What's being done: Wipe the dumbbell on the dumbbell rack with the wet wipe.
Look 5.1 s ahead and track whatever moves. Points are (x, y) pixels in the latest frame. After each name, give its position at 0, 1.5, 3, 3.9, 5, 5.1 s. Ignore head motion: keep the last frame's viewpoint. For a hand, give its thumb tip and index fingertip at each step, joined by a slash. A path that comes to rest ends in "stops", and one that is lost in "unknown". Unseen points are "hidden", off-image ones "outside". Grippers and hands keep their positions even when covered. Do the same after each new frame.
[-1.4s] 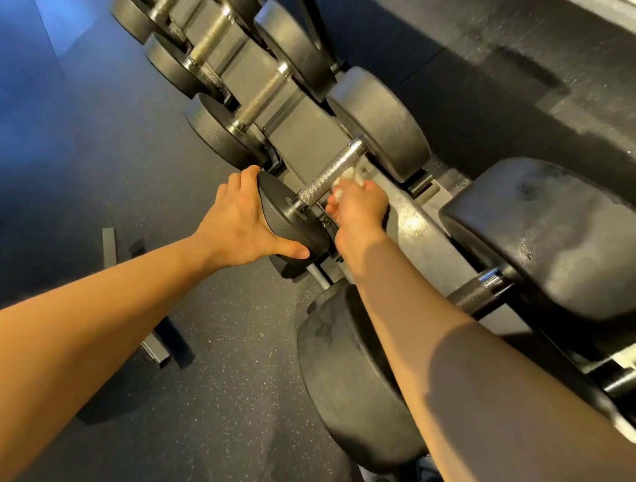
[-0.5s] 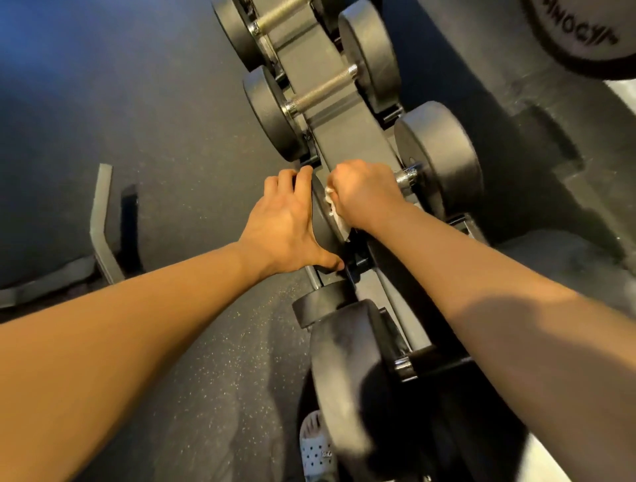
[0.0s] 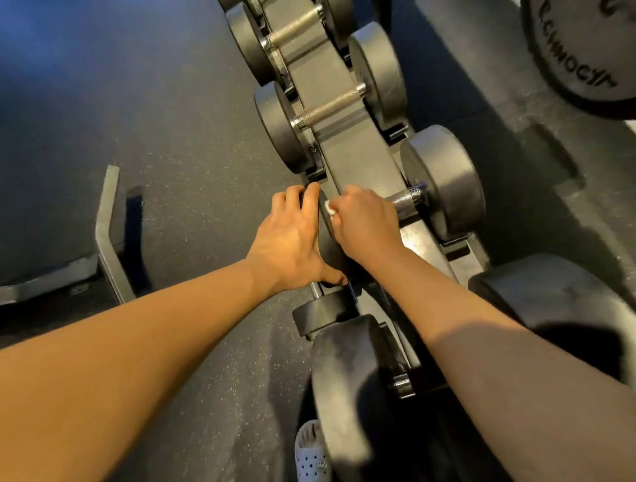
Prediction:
white wet wipe: (329, 208) (399, 221) (404, 221) (415, 198) (411, 187) (410, 186)
left hand: (347, 282)/(315, 185) (335, 182)/(332, 200) (336, 184)/(332, 203) (403, 187)/(403, 206) (395, 213)/(403, 201) (395, 213)/(402, 193)
right hand: (333, 209)/(333, 209) (414, 207)/(414, 199) (409, 224)/(395, 236) (448, 119)/(434, 138) (445, 124)/(444, 125) (443, 124)/(445, 123)

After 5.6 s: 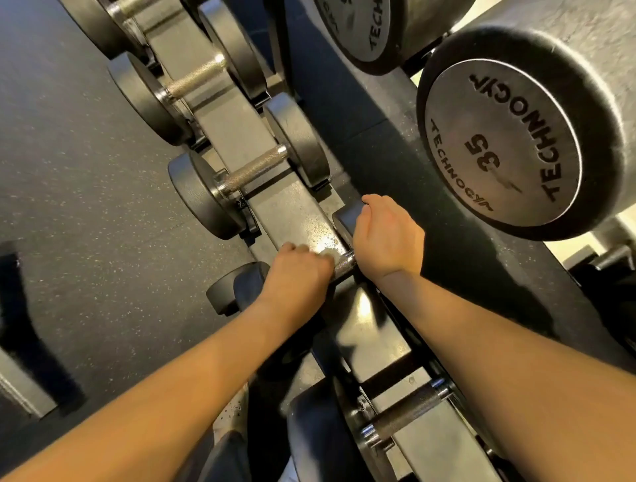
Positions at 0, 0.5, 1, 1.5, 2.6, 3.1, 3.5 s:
white wet wipe: (330, 255) (328, 253) (327, 252) (325, 251) (303, 270) (334, 273) (333, 266)
left hand: (322, 269)/(323, 264) (323, 271)/(325, 272) (348, 269)/(351, 266) (323, 251)/(325, 255) (288, 277)/(294, 284) (323, 284)/(323, 283) (345, 261)/(337, 259)
right hand: (370, 206)/(365, 204) (369, 205)/(366, 198) (370, 205)/(366, 203) (371, 206)/(363, 212) (374, 203)/(369, 223) stops

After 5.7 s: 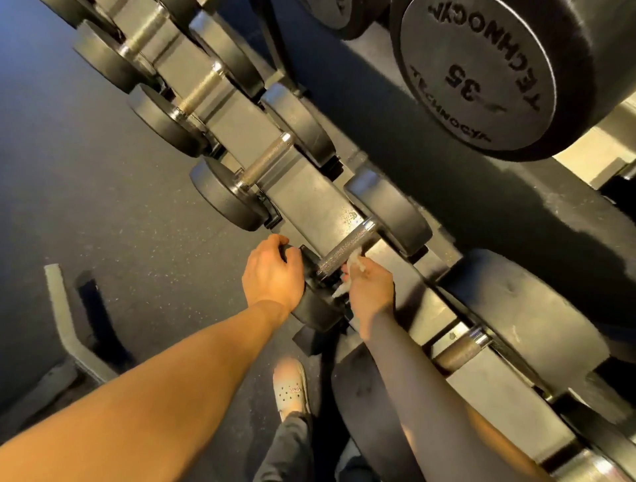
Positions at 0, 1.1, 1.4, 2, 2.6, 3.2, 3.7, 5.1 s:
white wet wipe: (351, 268) (340, 278) (365, 241) (373, 238) (359, 248) (339, 274) (324, 279) (328, 277)
right hand: (356, 268)/(350, 263) (345, 271)/(344, 265) (360, 244)/(360, 238) (373, 238)/(365, 234) (369, 249)/(370, 240) (338, 272)/(335, 276) (325, 277)/(332, 292) (318, 267)/(338, 284)

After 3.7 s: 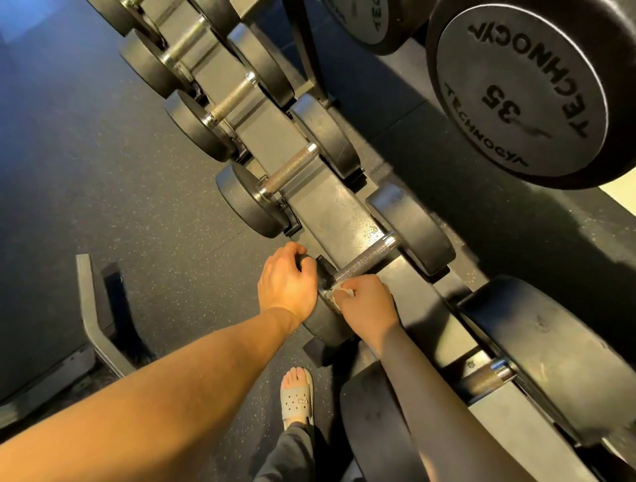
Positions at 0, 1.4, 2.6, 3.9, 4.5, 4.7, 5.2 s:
white wet wipe: (340, 292) (344, 290) (356, 234) (293, 226) (272, 189) (282, 188) (264, 187)
left hand: (306, 256)/(308, 255) (313, 262)/(314, 261) (310, 263)/(314, 260) (237, 163)/(235, 168) (234, 159)/(242, 169) (235, 161)/(240, 171) (235, 168)/(236, 176)
right hand: (341, 290)/(346, 307) (334, 279)/(354, 299) (365, 252)/(358, 254) (303, 222)/(299, 217) (268, 189)/(277, 196) (281, 189)/(285, 190) (262, 185)/(262, 191)

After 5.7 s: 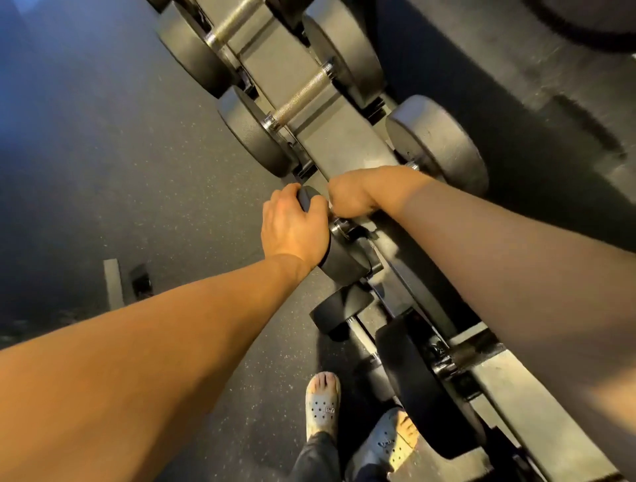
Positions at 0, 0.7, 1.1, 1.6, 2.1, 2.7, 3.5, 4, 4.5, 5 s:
white wet wipe: hidden hidden hidden (337, 215) (339, 218) (358, 244) (370, 224) (378, 215) (396, 193) (375, 174)
left hand: (318, 196)/(310, 194) (319, 195)/(305, 187) (319, 197)/(303, 187) stops
right hand: (333, 208)/(344, 213) (329, 212)/(342, 223) (348, 222)/(338, 219) (353, 223)/(346, 220) (358, 229)/(349, 220) (362, 240)/(355, 241) (375, 222)/(375, 218) (375, 208)/(384, 205) (404, 185)/(400, 186) (377, 176)/(376, 175)

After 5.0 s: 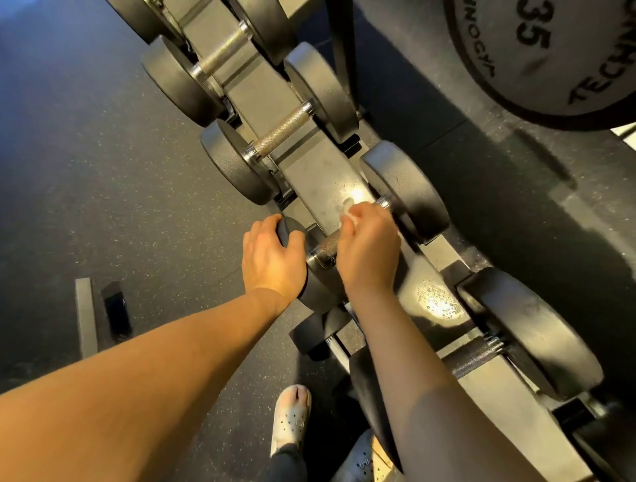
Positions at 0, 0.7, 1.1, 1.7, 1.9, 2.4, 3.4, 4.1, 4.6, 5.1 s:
white wet wipe: (349, 209) (367, 204) (350, 224) (351, 222) (325, 242) (350, 209) (333, 232) (373, 198) (376, 205) (381, 208)
left hand: (293, 230)/(279, 215) (302, 233)/(288, 213) (303, 233)/(287, 213) (302, 234)/(289, 215) (303, 232)/(291, 216) (345, 191)/(354, 187) (318, 231)/(311, 238) (371, 200)/(375, 209) (391, 191)/(391, 213) (375, 211)/(367, 222)
right hand: (351, 212)/(351, 210) (352, 211)/(352, 217) (347, 223)/(346, 221) (344, 220)/(345, 221) (327, 245)/(326, 244) (426, 161)/(418, 170) (399, 147)/(403, 173) (399, 152)/(406, 175) stops

